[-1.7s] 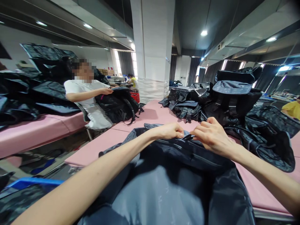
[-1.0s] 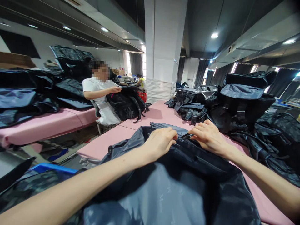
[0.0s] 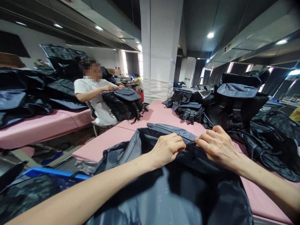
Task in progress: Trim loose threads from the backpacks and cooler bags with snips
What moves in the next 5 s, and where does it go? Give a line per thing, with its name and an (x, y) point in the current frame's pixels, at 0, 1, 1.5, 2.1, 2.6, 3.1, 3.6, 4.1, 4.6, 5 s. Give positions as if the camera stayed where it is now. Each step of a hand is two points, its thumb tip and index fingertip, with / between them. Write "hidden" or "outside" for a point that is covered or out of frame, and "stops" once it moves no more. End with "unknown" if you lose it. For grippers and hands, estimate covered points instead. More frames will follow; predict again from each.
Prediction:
black thread snips: (192, 143) (189, 141) (184, 136) (189, 135) (205, 138) (195, 134) (190, 139) (205, 151) (206, 146) (197, 140)
left hand: (181, 148)/(182, 151) (169, 138)/(168, 139) (176, 138)/(176, 139) (170, 135)/(173, 137) (180, 139)/(182, 139) (182, 139)/(183, 140) (182, 142)/(184, 144) (192, 154)/(185, 153) (153, 142)/(154, 145) (156, 130)/(156, 129)
right hand: (201, 142)/(200, 145) (200, 138)/(198, 142) (193, 135)/(191, 137) (194, 135)/(195, 136) (204, 140)/(202, 135) (191, 137)/(190, 140) (198, 136)/(197, 140) (204, 152)/(203, 149) (205, 148)/(205, 150) (195, 142)/(192, 139)

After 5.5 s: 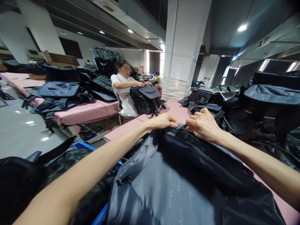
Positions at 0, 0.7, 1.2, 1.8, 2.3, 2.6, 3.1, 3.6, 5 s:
black bag with grey lining: (180, 180) (178, 178) (177, 180) (180, 178) (181, 180) (182, 181) (181, 181) (183, 181) (189, 192)
black thread snips: (183, 128) (183, 131) (183, 130) (197, 144) (199, 147) (200, 144) (199, 146) (199, 148) (214, 171)
left hand: (177, 127)/(174, 129) (172, 135)/(174, 136) (172, 136)/(174, 137) (184, 136)/(184, 136) (183, 138)/(182, 139) (182, 136)/(185, 139) (187, 138)/(187, 139) (185, 146)/(184, 150) (198, 157)/(197, 160)
right hand: (187, 127)/(190, 127) (184, 131)/(184, 130) (185, 132)/(184, 130) (200, 145)/(199, 144) (202, 149)/(199, 146) (204, 145)/(202, 143) (203, 146)/(201, 143) (202, 149)/(200, 146) (218, 171)/(214, 170)

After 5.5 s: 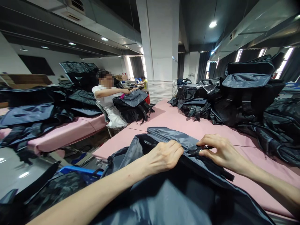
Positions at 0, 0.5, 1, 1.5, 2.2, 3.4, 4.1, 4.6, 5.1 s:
black bag with grey lining: (173, 186) (172, 185) (172, 183) (173, 184) (180, 192) (184, 193) (183, 191) (188, 193) (173, 196)
black thread snips: (196, 151) (194, 153) (193, 153) (187, 149) (211, 155) (202, 167) (236, 171) (227, 189) (219, 186)
left hand: (178, 151)/(179, 154) (179, 153)/(180, 155) (174, 149)/(177, 152) (175, 149)/(175, 154) (195, 164)/(195, 167) (197, 169)/(191, 175) (218, 196)/(211, 199) (214, 188)/(213, 193) (173, 150)/(174, 148)
right hand: (198, 153)/(198, 148) (197, 153)/(197, 152) (194, 152)/(194, 150) (191, 148)/(191, 148) (216, 158)/(213, 154) (208, 167)/(205, 165) (242, 175)/(238, 170) (231, 191)/(225, 183) (228, 188)/(223, 184)

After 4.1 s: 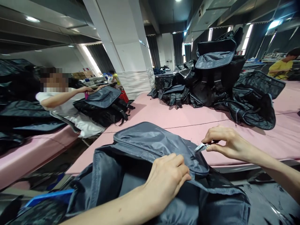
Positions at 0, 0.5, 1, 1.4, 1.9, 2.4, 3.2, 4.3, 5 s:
black bag with grey lining: (157, 181) (159, 183) (145, 191) (133, 194) (127, 190) (132, 189) (130, 193) (129, 200) (130, 203)
black thread snips: (202, 148) (195, 166) (190, 165) (166, 143) (143, 142) (151, 143) (157, 147) (152, 157) (153, 161)
left hand: (189, 174)/(184, 178) (184, 169)/(183, 174) (140, 147)/(144, 143) (135, 139)/(134, 143) (133, 137)/(134, 142) (133, 140)/(134, 144) (142, 152)/(144, 155) (141, 161)/(142, 162) (149, 163)/(148, 166)
right hand: (206, 150)/(204, 146) (198, 167)/(194, 161) (196, 165)/(194, 162) (171, 141)/(168, 140) (154, 141)/(148, 142) (154, 142)/(154, 139) (163, 146)/(160, 143) (162, 155)/(157, 153) (160, 157)/(159, 157)

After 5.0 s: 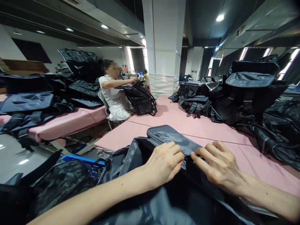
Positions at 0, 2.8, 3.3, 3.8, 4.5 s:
black bag with grey lining: (166, 187) hidden (192, 131) (176, 140) (173, 154)
black thread snips: (189, 159) hidden (235, 123) (232, 127) (269, 178)

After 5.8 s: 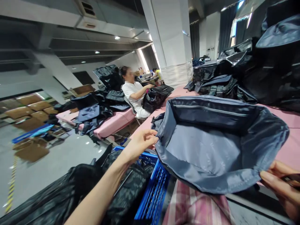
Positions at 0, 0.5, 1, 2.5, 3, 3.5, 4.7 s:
black bag with grey lining: (217, 144) (217, 143) (202, 145) (206, 132) (212, 136) (201, 144) (193, 153)
black thread snips: (292, 179) (295, 183) hidden (225, 156) (227, 162) (233, 156) (217, 120)
left hand: (161, 138)/(157, 135) (159, 132)/(157, 133) (185, 103)/(186, 100) unknown

